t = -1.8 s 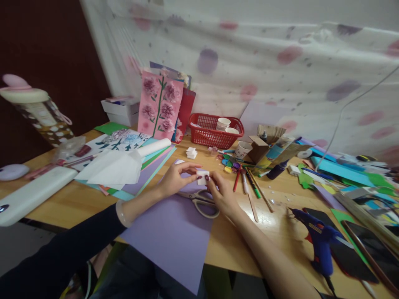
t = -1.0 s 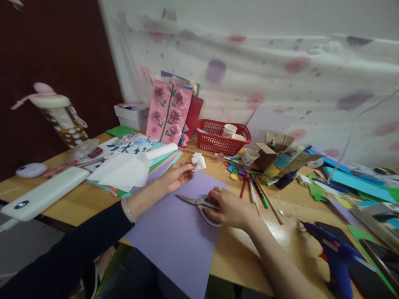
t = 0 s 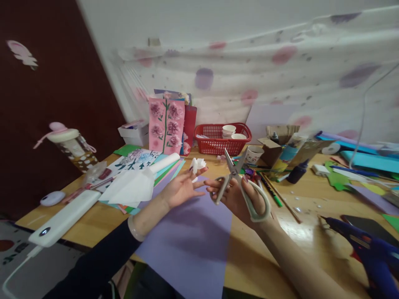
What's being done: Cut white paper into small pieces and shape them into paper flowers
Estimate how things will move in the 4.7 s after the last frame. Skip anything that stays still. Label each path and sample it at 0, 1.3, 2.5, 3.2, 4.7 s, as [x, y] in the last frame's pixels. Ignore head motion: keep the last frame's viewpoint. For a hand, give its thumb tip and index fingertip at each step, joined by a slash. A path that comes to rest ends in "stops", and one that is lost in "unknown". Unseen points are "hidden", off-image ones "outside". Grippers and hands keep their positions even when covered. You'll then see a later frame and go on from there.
scissors with pale handles: [236, 175] [218, 191] [218, 191] [220, 189] [201, 200]
small folded white paper square: [196, 167] [198, 169] [203, 172] [195, 172] [189, 164]
left hand: [195, 171]/[198, 170] [195, 174]/[200, 174] [202, 177]/[202, 172] [192, 175]/[193, 171] [151, 167]/[148, 169]
right hand: [238, 175]/[221, 184] [222, 190]/[210, 210] [220, 188]/[214, 206] [214, 185]/[216, 201] [210, 201]/[206, 200]

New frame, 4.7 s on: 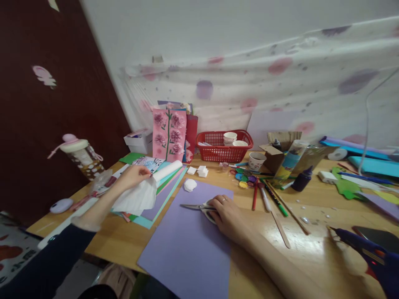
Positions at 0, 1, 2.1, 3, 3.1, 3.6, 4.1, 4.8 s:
scissors with pale handles: [203, 208] hidden [204, 222] stops
white tissue sheet: [138, 194] [209, 205] [205, 195] [199, 202] [201, 202] [196, 202] [193, 203] [218, 205]
left hand: [154, 175]/[151, 176] [214, 195]/[215, 195] [197, 189]/[194, 183] [189, 182]/[190, 180] [191, 185]/[191, 182] [190, 185]/[190, 180] [191, 180]/[191, 175] [212, 190]/[203, 183]
right hand: [212, 210]/[208, 208] [212, 202]/[210, 189] [220, 194]/[216, 191] [226, 203]/[220, 206] [227, 203]/[219, 205] [223, 199]/[215, 197] [226, 191]/[222, 196] [227, 186]/[226, 195]

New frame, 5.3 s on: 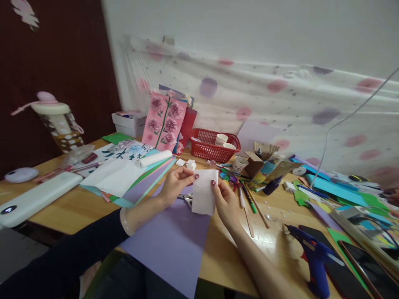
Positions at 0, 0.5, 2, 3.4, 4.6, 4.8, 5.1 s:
white tissue sheet: [204, 192] [204, 197] [216, 197] [215, 185] [208, 191] [208, 196] [209, 200]
left hand: [199, 176]/[193, 176] [202, 181]/[200, 174] [213, 213]/[214, 206] [213, 207]/[213, 197] [206, 197]/[207, 172] [205, 200]/[209, 176] [204, 203]/[210, 178]
right hand: [214, 183]/[210, 189] [220, 184]/[218, 193] [233, 178]/[229, 188] [228, 178]/[223, 182] [222, 182]/[216, 186] [223, 181]/[215, 184] [227, 179]/[219, 186]

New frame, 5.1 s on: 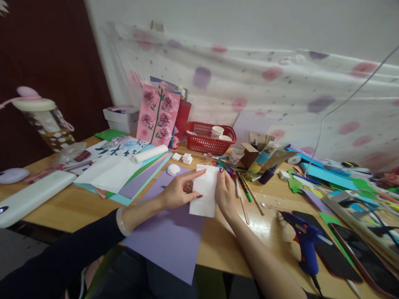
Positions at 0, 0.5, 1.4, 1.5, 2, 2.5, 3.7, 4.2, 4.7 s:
scissors with pale handles: [188, 194] [187, 191] [209, 170] [210, 170] [206, 174] [207, 172] [207, 171] [206, 173] [206, 174]
white tissue sheet: [204, 191] [181, 153] [164, 143] [173, 146] [183, 155] [182, 156] [182, 152] [180, 150] [179, 149]
left hand: [200, 194]/[205, 170] [176, 156]/[174, 141] [163, 149]/[163, 135] [170, 153]/[170, 139] [179, 162]/[179, 148] [179, 162]/[179, 148] [184, 166]/[180, 141] [182, 163]/[176, 137] [181, 164]/[176, 135]
right hand: [222, 170]/[214, 177] [192, 195]/[192, 188] [216, 172]/[208, 174] [230, 170]/[205, 179] [239, 171]/[200, 188] [241, 172]/[201, 187] [227, 169]/[205, 185] [218, 173]/[205, 189] [223, 171]/[206, 193]

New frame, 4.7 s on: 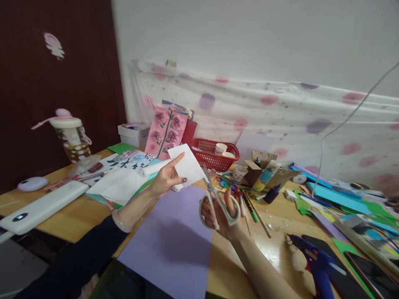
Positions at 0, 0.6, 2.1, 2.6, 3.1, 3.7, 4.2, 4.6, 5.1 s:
scissors with pale handles: [212, 190] [214, 192] [217, 194] [218, 191] [217, 193] [216, 196] [216, 198] [213, 196] [215, 195]
white tissue sheet: [186, 165] [195, 175] [199, 179] [201, 183] [201, 189] [201, 192] [200, 193] [200, 197] [186, 173]
left hand: [188, 180]/[184, 152] [195, 191]/[192, 161] [197, 197]/[196, 167] [198, 203]/[200, 172] [198, 192]/[199, 176] [197, 195]/[200, 181] [196, 195]/[201, 180] [197, 200]/[202, 186] [186, 176]/[188, 169]
right hand: [227, 188]/[211, 209] [230, 186]/[211, 203] [225, 187]/[212, 209] [226, 187]/[212, 203] [223, 189]/[204, 204] [222, 191]/[207, 212] [220, 193]/[205, 215] [220, 190]/[196, 200] [215, 198]/[220, 201]

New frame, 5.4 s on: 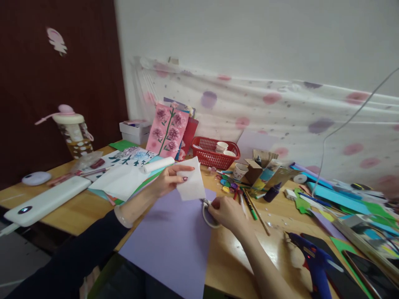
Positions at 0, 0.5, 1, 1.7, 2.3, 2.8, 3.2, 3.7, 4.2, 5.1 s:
scissors with pale handles: [208, 208] [208, 222] stops
white tissue sheet: [191, 180] [197, 197] [196, 198] [194, 212] [192, 209] [195, 206] [204, 202] [206, 198] [206, 198] [199, 194]
left hand: [187, 181]/[193, 169] [199, 189]/[199, 164] [197, 182]/[197, 175] [199, 189]/[199, 188] [198, 186]/[195, 177] [198, 190]/[200, 190] [201, 203]/[202, 204] [198, 208]/[202, 210] [197, 207]/[206, 205] [197, 186]/[199, 180]
right hand: [210, 203]/[215, 211] [194, 203]/[191, 207] [196, 203]/[193, 201] [193, 206]/[187, 209] [188, 211]/[186, 211] [197, 201]/[194, 197] [204, 198]/[200, 191] [215, 195]/[203, 186] [217, 187]/[202, 186] [196, 198]/[193, 194]

